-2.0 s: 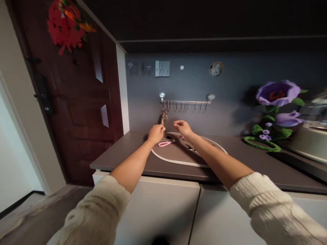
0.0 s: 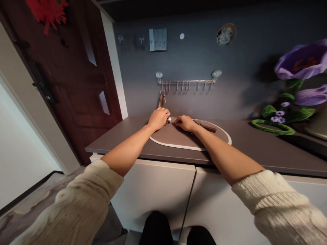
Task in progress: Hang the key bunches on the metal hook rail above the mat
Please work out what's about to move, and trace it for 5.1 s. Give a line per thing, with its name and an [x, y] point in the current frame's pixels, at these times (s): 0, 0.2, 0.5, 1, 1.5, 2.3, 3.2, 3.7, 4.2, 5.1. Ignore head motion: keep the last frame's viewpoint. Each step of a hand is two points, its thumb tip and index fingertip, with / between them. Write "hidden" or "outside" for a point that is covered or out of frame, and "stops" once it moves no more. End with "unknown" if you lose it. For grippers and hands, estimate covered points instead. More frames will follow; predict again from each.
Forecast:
key bunch with pink loop strap: [169, 120] [169, 118] [167, 120] [168, 120] [168, 119] [169, 100] [165, 97] [166, 99] stops
left hand: [169, 114]/[169, 116] [168, 111]/[169, 113] [167, 109]/[168, 111] [169, 110]/[170, 112] [167, 109]/[168, 113] [159, 109]/[160, 112] [159, 109]/[161, 113] [159, 109]/[160, 112] [160, 110]/[161, 113] [166, 118]/[167, 118]
right hand: [176, 125]/[174, 125] [174, 121]/[173, 122] [171, 115]/[171, 116] [173, 112]/[174, 114] [174, 110]/[175, 113] [175, 92]/[175, 93] [169, 89]/[168, 91] [170, 92]/[169, 95] [173, 95]/[172, 96] [177, 124]/[175, 124]

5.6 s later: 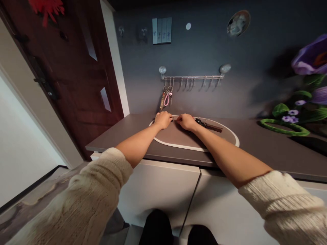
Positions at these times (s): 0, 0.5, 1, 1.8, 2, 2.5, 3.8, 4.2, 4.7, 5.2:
small black-headed key: [172, 120] [173, 119] [175, 118] [175, 114] [176, 114] [176, 114] [174, 88] [175, 91] stops
left hand: [172, 118]/[172, 118] [172, 119]/[173, 119] [174, 115]/[175, 117] [174, 111]/[175, 113] [175, 112]/[175, 113] [175, 112]/[176, 113] [172, 116]/[174, 118] stops
right hand: [179, 122]/[176, 123] [179, 122]/[176, 123] [179, 121]/[176, 121] [176, 111]/[177, 112] [176, 111]/[177, 113] [177, 111]/[179, 113] [177, 85]/[176, 85] [177, 90]/[176, 90] [178, 94]/[178, 92] [186, 100]/[186, 98]

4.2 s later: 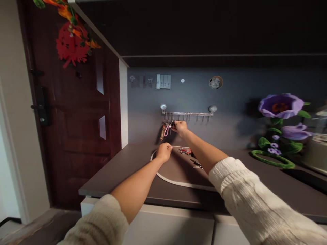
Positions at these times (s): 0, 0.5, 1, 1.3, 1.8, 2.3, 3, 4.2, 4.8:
silver key on a ring: [182, 151] [182, 151] [182, 151] [182, 151] hidden hidden [182, 149] [184, 148] [185, 145]
left hand: [171, 147]/[172, 149] [171, 147]/[172, 149] [172, 148]/[174, 149] [178, 149]/[178, 150] [182, 149]/[179, 153] [179, 151]/[179, 153] [179, 144]/[181, 146] [182, 143]/[183, 144] [181, 141]/[183, 143]
right hand: [175, 123]/[174, 123] [176, 127]/[176, 125] [184, 133]/[184, 132] [189, 141]/[189, 140] [189, 148]/[187, 146] [189, 148]/[185, 147] [186, 148]/[184, 148] [185, 145]/[186, 146] [187, 142]/[188, 143]

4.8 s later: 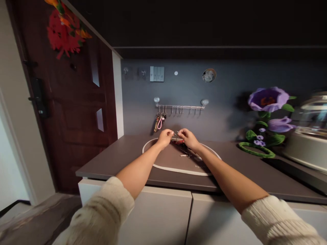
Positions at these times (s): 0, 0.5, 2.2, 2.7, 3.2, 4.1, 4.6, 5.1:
silver key on a ring: [176, 135] [176, 120] hidden [172, 119] stops
bunch of silver keys: [185, 156] [185, 156] [185, 156] [185, 156] [185, 156] [185, 156] [184, 151] [182, 145]
left hand: [173, 133]/[174, 134] [169, 138]/[170, 140] [169, 139]/[171, 142] [169, 140]/[170, 142] [173, 143]/[175, 143] [185, 152]/[186, 154] [183, 146]/[183, 148] [180, 138]/[180, 139]
right hand: [178, 134]/[179, 134] [178, 118]/[179, 118] unknown

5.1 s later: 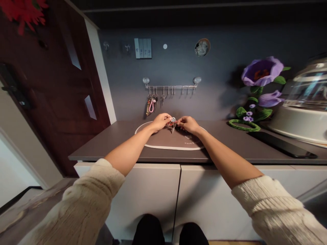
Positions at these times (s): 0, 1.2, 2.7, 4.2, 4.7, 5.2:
bunch of silver keys: [173, 125] [177, 122] [173, 103] [170, 101] stops
left hand: [173, 118]/[172, 120] [173, 118]/[172, 118] [167, 118]/[168, 119] [166, 121]/[167, 123] stops
right hand: [177, 124]/[177, 124] [177, 116]/[177, 117] [173, 98]/[175, 100] [171, 98]/[170, 99] [172, 101]/[171, 101] [176, 120]/[176, 120]

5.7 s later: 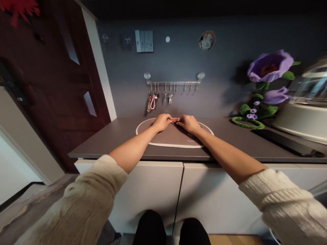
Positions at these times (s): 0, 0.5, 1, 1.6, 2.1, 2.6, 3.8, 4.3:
bunch of black-headed keys: [180, 122] [180, 122] [177, 119] [175, 118] [174, 119] [175, 120] [181, 96] [176, 92]
left hand: [171, 121]/[172, 121] [172, 122]/[174, 122] [175, 122]/[175, 121] [171, 115]/[173, 118] stops
right hand: [177, 123]/[179, 122] [179, 121]/[178, 120] [178, 117]/[176, 116] [179, 114]/[177, 113] [176, 118]/[175, 116] [174, 115]/[175, 118] [182, 95]/[183, 96] [177, 92]/[177, 90]

